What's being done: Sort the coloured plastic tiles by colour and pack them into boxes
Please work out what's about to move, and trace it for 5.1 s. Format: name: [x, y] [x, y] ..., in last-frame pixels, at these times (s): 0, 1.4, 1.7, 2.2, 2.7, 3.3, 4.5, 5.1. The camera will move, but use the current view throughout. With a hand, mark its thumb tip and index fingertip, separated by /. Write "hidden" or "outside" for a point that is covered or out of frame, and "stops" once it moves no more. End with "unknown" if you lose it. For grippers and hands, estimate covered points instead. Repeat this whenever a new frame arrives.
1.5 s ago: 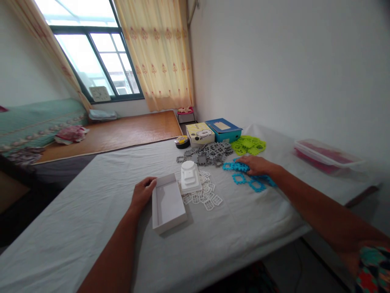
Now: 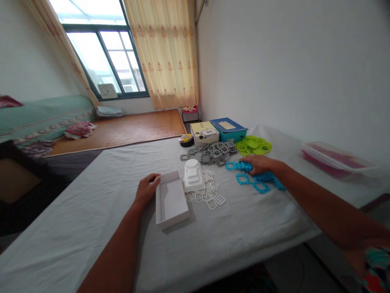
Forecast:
bunch of blue tiles: [244, 167] [249, 161] [252, 161] [196, 167] [166, 196] [169, 205] [175, 200] [175, 200]
left hand: [161, 178]/[163, 177] [161, 178]/[162, 177] [161, 178]/[163, 177] [160, 178]/[163, 179] [153, 172]/[164, 177] [155, 172]/[165, 177] [153, 173]/[162, 177] [149, 172]/[158, 175]
right hand: [251, 172]/[239, 162] [254, 166]/[243, 157] [256, 164]/[247, 155] [198, 169]/[194, 159] [172, 188]/[170, 170] [175, 192]/[162, 197] [157, 190]/[157, 193] [142, 220]/[145, 222]

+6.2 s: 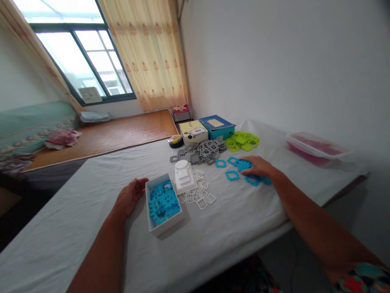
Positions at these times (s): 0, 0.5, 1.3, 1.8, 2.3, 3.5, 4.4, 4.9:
bunch of blue tiles: [246, 166] [244, 164] [156, 177] [161, 194] [159, 198] [162, 200] stops
bunch of blue frame tiles: [238, 174] [238, 174] [238, 174] [238, 174] [238, 174] [239, 172] [245, 163] [250, 171]
left hand: [140, 179]/[147, 180] [140, 179]/[147, 180] [140, 180]/[150, 181] [145, 182]/[153, 180] [152, 185]/[155, 178] [148, 180]/[153, 179] stops
right hand: [242, 172]/[240, 159] [240, 170]/[236, 156] [151, 182]/[154, 169] [168, 186]/[157, 185] [158, 207]/[150, 209] [235, 170]/[229, 168] [238, 162]/[237, 155] [248, 181]/[244, 161]

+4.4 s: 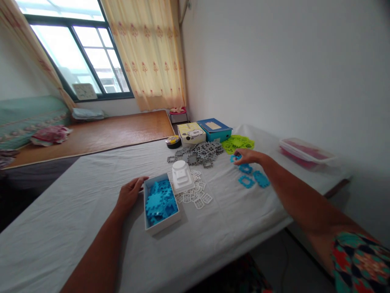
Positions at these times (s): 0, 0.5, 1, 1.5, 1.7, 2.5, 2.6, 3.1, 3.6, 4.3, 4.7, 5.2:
bunch of blue frame tiles: [241, 165] [245, 173] [239, 175] [240, 171] [237, 172] [154, 191] [157, 197] [157, 197] [157, 197] hidden hidden hidden
long blue tile: [261, 179] [261, 179] [261, 179] [261, 179] [261, 179] [261, 179] [261, 179] [261, 179] [226, 184] [155, 194] [148, 201] [148, 201]
left hand: [145, 179]/[148, 179] [146, 179]/[149, 179] [147, 180]/[150, 179] [145, 180]/[149, 180] [146, 180]/[150, 180] [141, 178]/[152, 178] [142, 178]/[153, 178] [150, 182]/[162, 180] [145, 177]/[155, 174] [142, 178]/[154, 178] [143, 178]/[156, 179] [138, 177]/[152, 179]
right hand: [234, 164]/[233, 157] [243, 183]/[240, 164] [239, 188]/[233, 168] [243, 179]/[231, 163] [243, 179]/[230, 166] [157, 198]/[146, 182] [158, 201]/[147, 178] [158, 212]/[148, 197] unknown

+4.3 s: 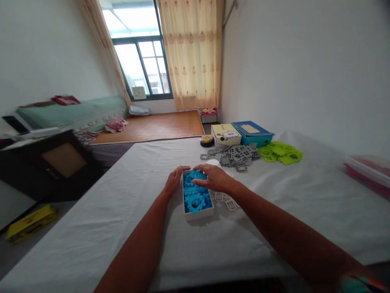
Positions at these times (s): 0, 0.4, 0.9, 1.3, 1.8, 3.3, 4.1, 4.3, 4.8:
white moulded lid: [214, 164] [214, 164] [218, 170] [197, 189] [342, 167] stops
left hand: [182, 166]/[191, 168] [183, 167]/[192, 170] [179, 165]/[188, 169] [176, 164]/[187, 168] [182, 166]/[190, 170] [193, 165]/[192, 169] stops
right hand: [197, 182]/[195, 171] [194, 196]/[192, 191] [212, 170]/[216, 164] [187, 192]/[191, 181] [203, 181]/[205, 179] [368, 166]/[369, 166] [251, 156]/[250, 156] [255, 138]/[253, 137] [256, 135]/[254, 134]

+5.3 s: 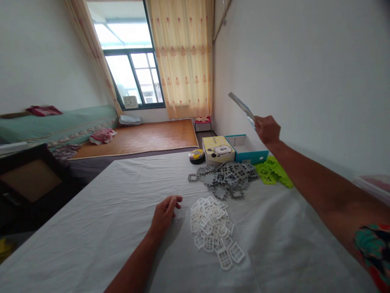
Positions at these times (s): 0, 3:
blue lid with label: [245, 110] [210, 143]
teal cardboard box: [247, 151] [143, 232]
left hand: [177, 197]/[182, 200] [127, 204]/[130, 192]
right hand: [254, 124]/[254, 120] [282, 178]/[270, 160]

